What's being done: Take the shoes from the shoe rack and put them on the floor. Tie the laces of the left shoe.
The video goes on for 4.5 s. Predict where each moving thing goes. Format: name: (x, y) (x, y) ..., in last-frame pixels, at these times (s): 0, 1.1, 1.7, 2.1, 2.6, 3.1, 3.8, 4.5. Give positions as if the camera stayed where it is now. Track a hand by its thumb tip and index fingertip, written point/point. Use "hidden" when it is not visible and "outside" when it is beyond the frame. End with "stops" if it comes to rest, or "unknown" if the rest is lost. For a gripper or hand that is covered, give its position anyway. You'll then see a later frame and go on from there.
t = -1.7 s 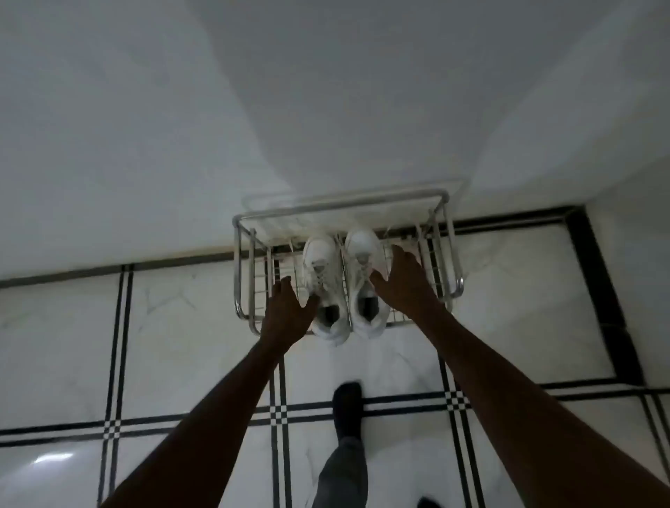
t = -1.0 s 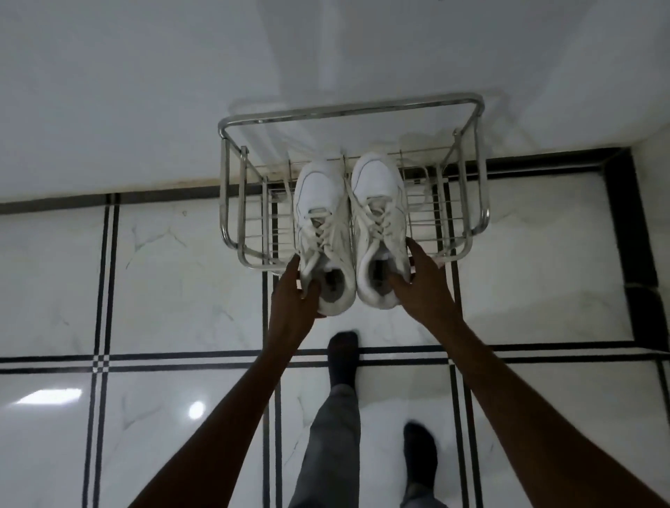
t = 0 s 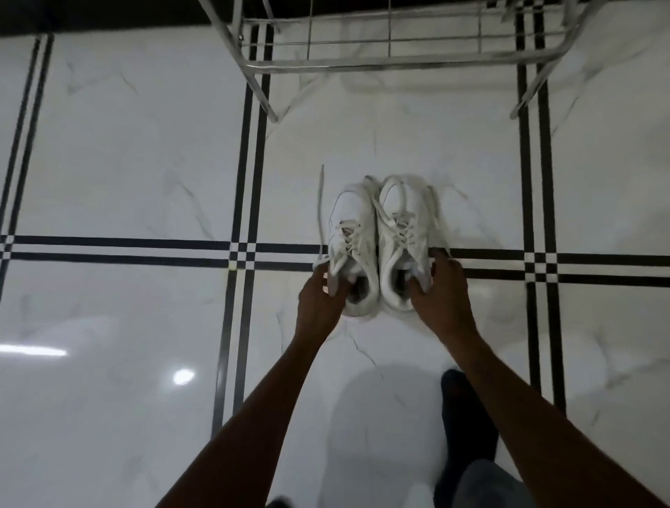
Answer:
white sneaker (left foot): (353, 247) (347, 267) (339, 280) (343, 275) (341, 276) (345, 266) (348, 267) (340, 269)
white sneaker (right foot): (404, 241) (403, 264) stops
left hand: (349, 275)/(336, 262) (326, 246)/(324, 246) (311, 216)/(327, 235) (325, 228)/(339, 237) (311, 218)/(319, 211) (279, 250)/(277, 259) (313, 265)/(318, 254) (316, 258)/(321, 258)
right hand: (410, 279)/(426, 254) (363, 238)/(367, 237) (313, 244)/(323, 264) (344, 236)/(347, 231) (337, 236)/(343, 227) (379, 228)/(394, 230) (365, 251)/(359, 251) (366, 257)/(361, 268)

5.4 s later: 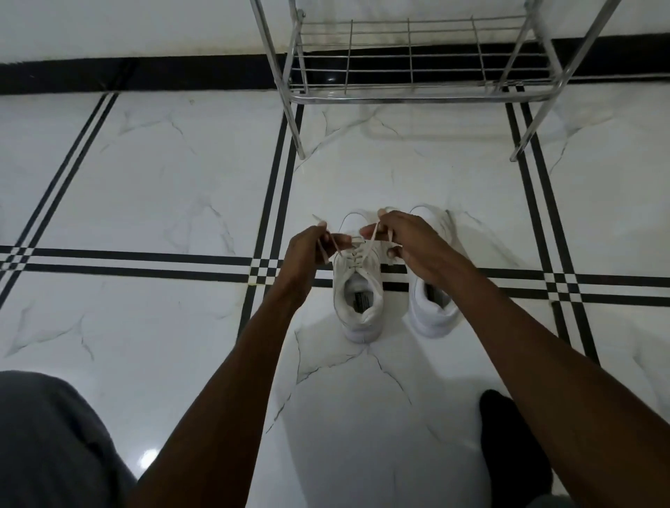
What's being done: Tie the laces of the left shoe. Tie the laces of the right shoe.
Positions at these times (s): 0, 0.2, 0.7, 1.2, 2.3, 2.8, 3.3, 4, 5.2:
white sneaker (left foot): (358, 277) (359, 276) (359, 277) (358, 278) (361, 274) (359, 277) (360, 276) (350, 275) (324, 265)
left hand: (320, 227)/(343, 243) (335, 224)/(346, 236) (354, 238)/(352, 230) (340, 249)/(327, 227) (312, 263)/(314, 263) (308, 271)/(308, 273) (325, 274)/(333, 267) (325, 261)/(334, 263) (433, 249)/(424, 248)
right hand: (380, 213)/(372, 226) (376, 228)/(364, 224) (356, 241)/(354, 238) (354, 242)/(353, 239) (412, 252)/(417, 245) (418, 255)/(414, 250) (388, 271)/(391, 277) (374, 269)/(383, 281) (437, 247)/(441, 248)

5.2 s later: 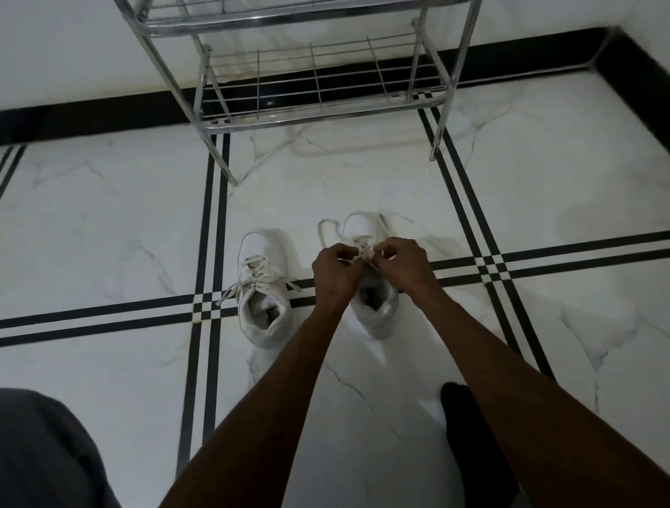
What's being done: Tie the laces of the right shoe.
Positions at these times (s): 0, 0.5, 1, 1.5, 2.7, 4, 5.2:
white sneaker (right foot): (370, 275) (357, 282) (354, 284) stops
left hand: (365, 254)/(358, 254) (334, 261)/(333, 260) (329, 234)/(336, 246) (342, 232)/(349, 252) (328, 278)/(333, 262) (321, 293)/(326, 279) (332, 242)/(340, 238)
right hand: (368, 252)/(373, 251) (370, 255)/(373, 256) (360, 238)/(359, 236) (352, 254)/(353, 253) (375, 271)/(372, 251) (381, 274)/(377, 275) (364, 243)/(350, 225)

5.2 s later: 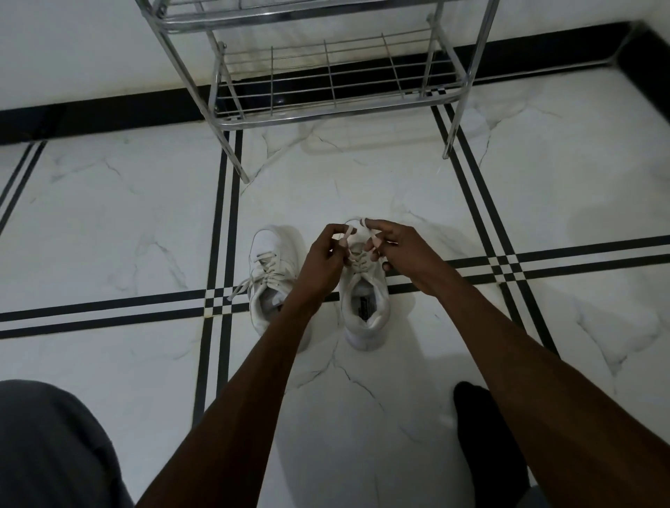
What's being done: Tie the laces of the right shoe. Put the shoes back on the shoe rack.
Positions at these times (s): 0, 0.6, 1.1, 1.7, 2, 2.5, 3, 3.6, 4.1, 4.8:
white sneaker (left foot): (272, 284) (272, 284) (272, 284) (272, 284) (272, 284) (272, 284) (272, 284) (272, 284) (273, 291) (293, 249)
white sneaker (right foot): (363, 284) (364, 284) (363, 284) (362, 284) (361, 285) (359, 287) (357, 286) (358, 286) (338, 281) (345, 243)
left hand: (344, 239)/(353, 235) (352, 248)/(346, 222) (345, 245)/(346, 237) (340, 250)/(348, 246) (324, 273)/(330, 273) (314, 289)/(321, 284) (330, 284)/(335, 281) (327, 284)/(333, 278) (259, 270)/(267, 289) (288, 273)/(281, 249)
right hand: (377, 241)/(363, 223) (353, 240)/(356, 244) (365, 256)/(362, 251) (372, 247)/(380, 244) (409, 266)/(414, 273) (409, 266)/(418, 272) (381, 275)/(381, 277) (389, 275)/(386, 272) (346, 293)/(355, 281) (359, 261)/(360, 248)

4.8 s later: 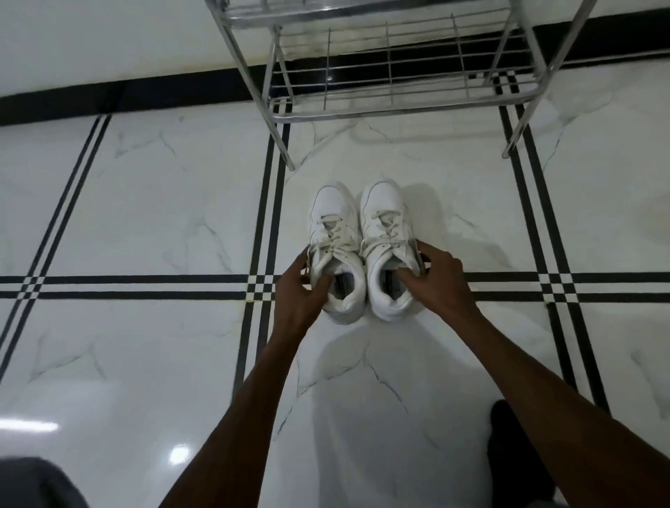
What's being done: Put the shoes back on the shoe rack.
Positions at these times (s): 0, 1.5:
white sneaker (left foot): (336, 251) outside
white sneaker (right foot): (388, 249) outside
left hand: (329, 275)/(324, 250) outside
right hand: (400, 270)/(403, 256) outside

